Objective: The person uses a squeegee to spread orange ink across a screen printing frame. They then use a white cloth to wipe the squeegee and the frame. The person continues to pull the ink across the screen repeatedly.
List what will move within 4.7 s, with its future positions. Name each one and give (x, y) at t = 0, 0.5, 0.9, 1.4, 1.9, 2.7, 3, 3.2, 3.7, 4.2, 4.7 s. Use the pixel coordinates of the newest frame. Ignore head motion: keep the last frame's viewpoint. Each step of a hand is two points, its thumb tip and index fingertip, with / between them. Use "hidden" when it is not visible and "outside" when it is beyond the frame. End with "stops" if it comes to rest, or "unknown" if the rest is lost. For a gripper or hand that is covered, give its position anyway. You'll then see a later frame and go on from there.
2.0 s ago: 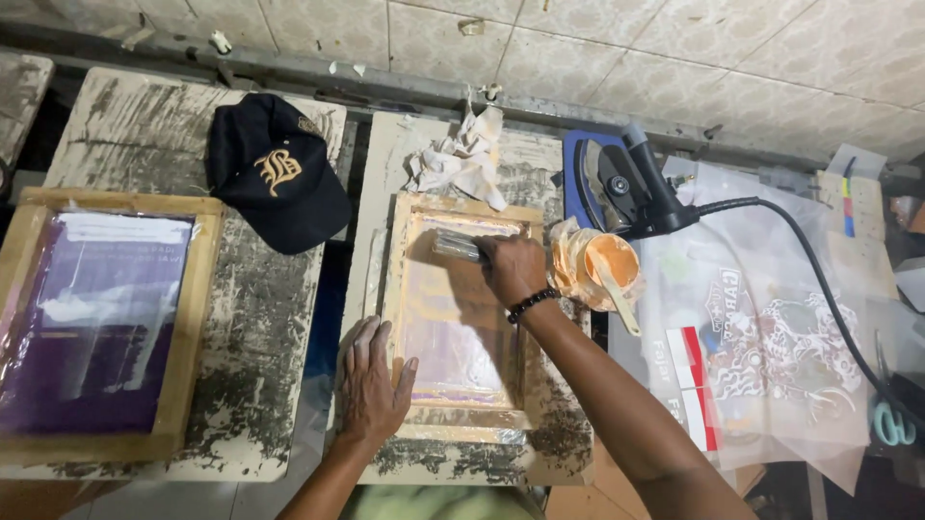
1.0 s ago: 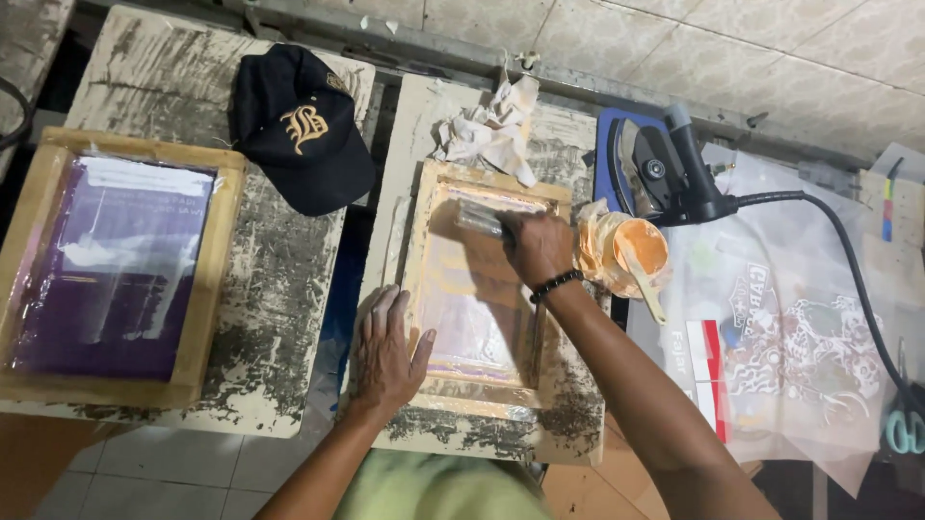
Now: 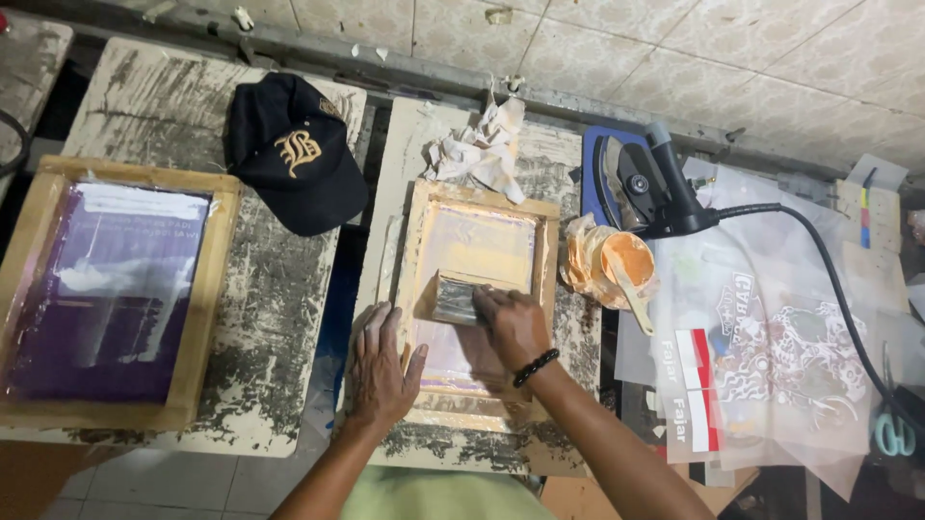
small metal-handled squeegee: (467, 300) (468, 278) (473, 271) (477, 237) (472, 270) (471, 253) (475, 279) (467, 263) (478, 235) (473, 267) (477, 256)
right hand: (485, 307)/(475, 288) (487, 307)/(479, 284) (489, 283)/(480, 270) (502, 261)/(500, 260) (487, 286)/(483, 271) (496, 272)/(492, 263) (497, 297)/(493, 288) (486, 288)/(480, 275) (496, 258)/(497, 251) (491, 286)/(482, 269) (499, 277)/(499, 271)

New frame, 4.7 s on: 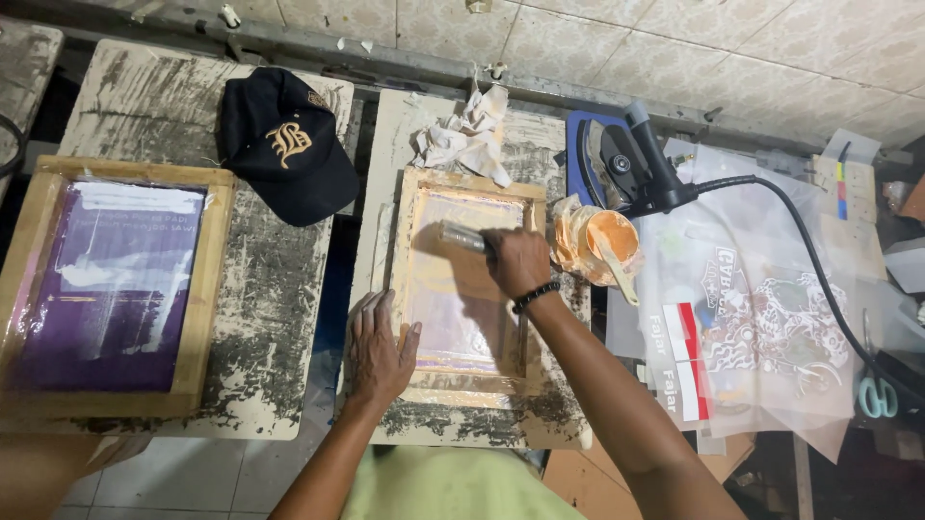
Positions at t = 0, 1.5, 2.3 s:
small metal-handled squeegee: (470, 238) (465, 261) (472, 237)
right hand: (492, 259)/(492, 252) (484, 279)/(482, 268) (497, 237)/(480, 235)

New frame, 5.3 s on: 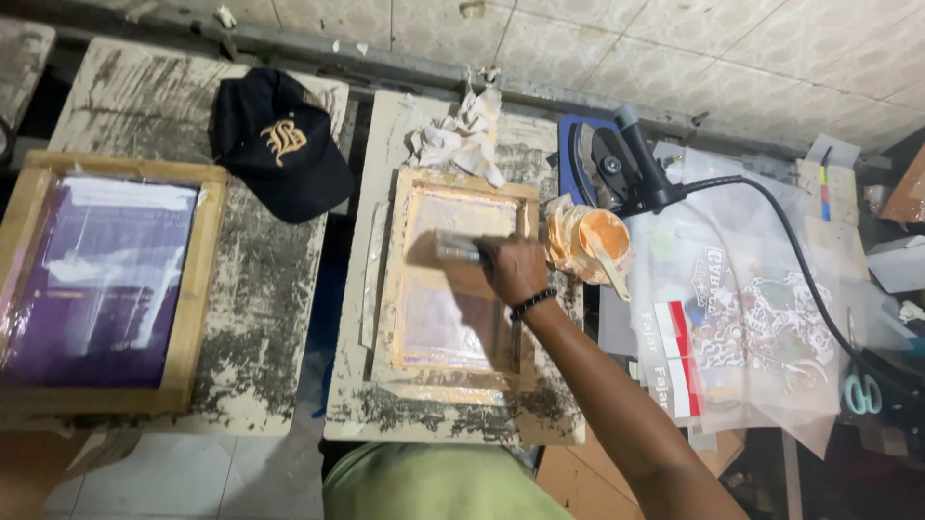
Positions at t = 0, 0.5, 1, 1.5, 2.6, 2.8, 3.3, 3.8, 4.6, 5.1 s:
small metal-handled squeegee: (465, 247) (467, 261) (446, 269) (453, 274) (456, 274) (461, 271) (452, 282) (454, 287) (460, 261) (454, 270)
left hand: outside/(276, 463) (393, 359)/(381, 323) (401, 364)/(382, 325) stops
right hand: (482, 265)/(479, 255) (489, 258)/(478, 254) (461, 265)/(459, 264) (462, 287)/(461, 264) (469, 287)/(467, 261) (482, 268)/(472, 262) (469, 283)/(460, 277) (468, 300)/(462, 282) (476, 258)/(471, 256) (467, 282)/(463, 254)

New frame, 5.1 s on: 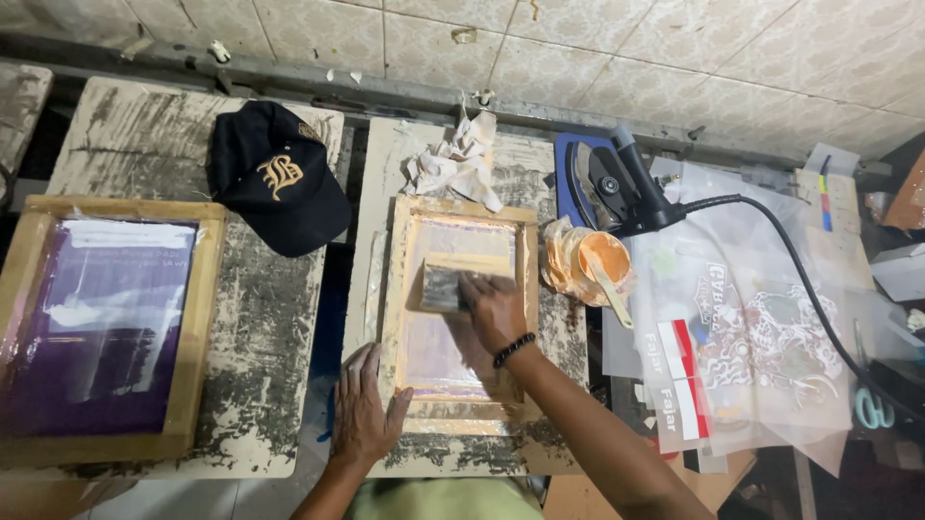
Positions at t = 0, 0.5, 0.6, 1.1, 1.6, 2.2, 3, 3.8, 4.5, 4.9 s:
small metal-handled squeegee: (452, 287) (456, 255) (452, 285) (469, 287) (468, 286) (458, 304) (465, 264) (456, 248) (451, 302) (458, 235)
right hand: (465, 299)/(460, 272) (473, 256)/(463, 247) (469, 284)/(458, 272) (490, 305)/(480, 287) (487, 305)/(480, 287) (472, 321)/(468, 297) (485, 256)/(478, 253) (477, 246)/(473, 253) (462, 312)/(460, 295) (488, 238)/(476, 243)

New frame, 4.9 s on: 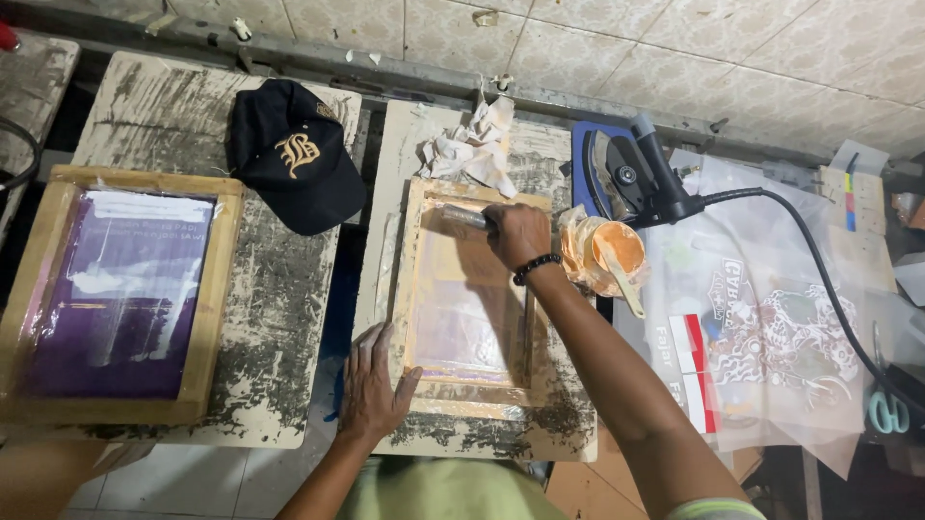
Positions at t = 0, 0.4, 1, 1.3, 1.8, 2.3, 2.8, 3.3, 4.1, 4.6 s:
small metal-handled squeegee: (471, 218) (452, 299) (464, 287) (483, 231) (460, 303) (460, 301) (469, 249) (471, 247) (469, 259) (467, 257)
right hand: (502, 222)/(489, 227) (467, 296)/(460, 288) (474, 299)/(472, 280) (509, 232)/(500, 242) (489, 323)/(487, 311) (486, 321)/(479, 309) (484, 252)/(484, 252) (486, 243)/(482, 244) (486, 261)/(486, 262) (476, 262)/(476, 252)

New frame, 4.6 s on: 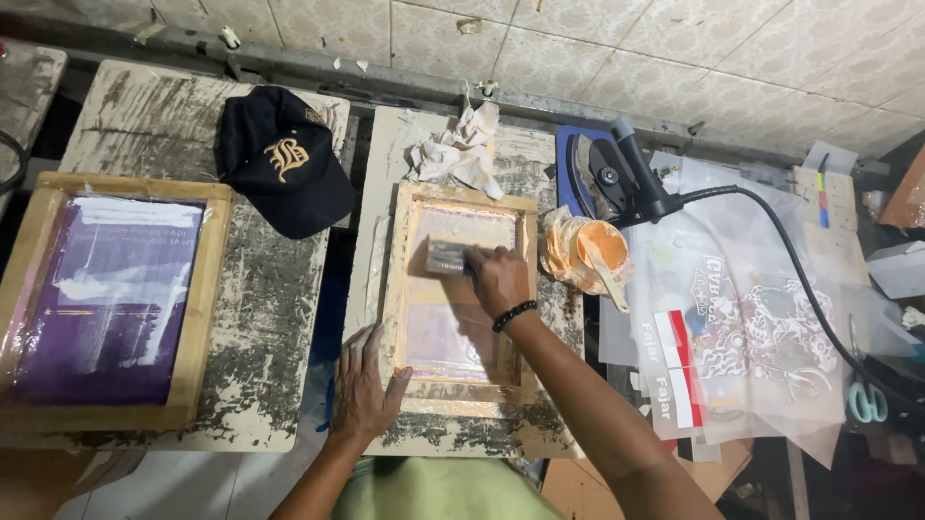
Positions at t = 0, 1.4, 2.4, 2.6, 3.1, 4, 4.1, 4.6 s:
small metal-handled squeegee: (455, 259) (448, 292) (465, 267) (453, 276) (461, 240) (464, 282) (464, 231) (452, 304)
right hand: (464, 263)/(464, 253) (459, 301)/(456, 283) (483, 265)/(476, 262) (463, 280)/(467, 284) (481, 242)/(480, 243) (486, 291)/(487, 286) (487, 251)/(493, 243) (479, 318)/(475, 310)

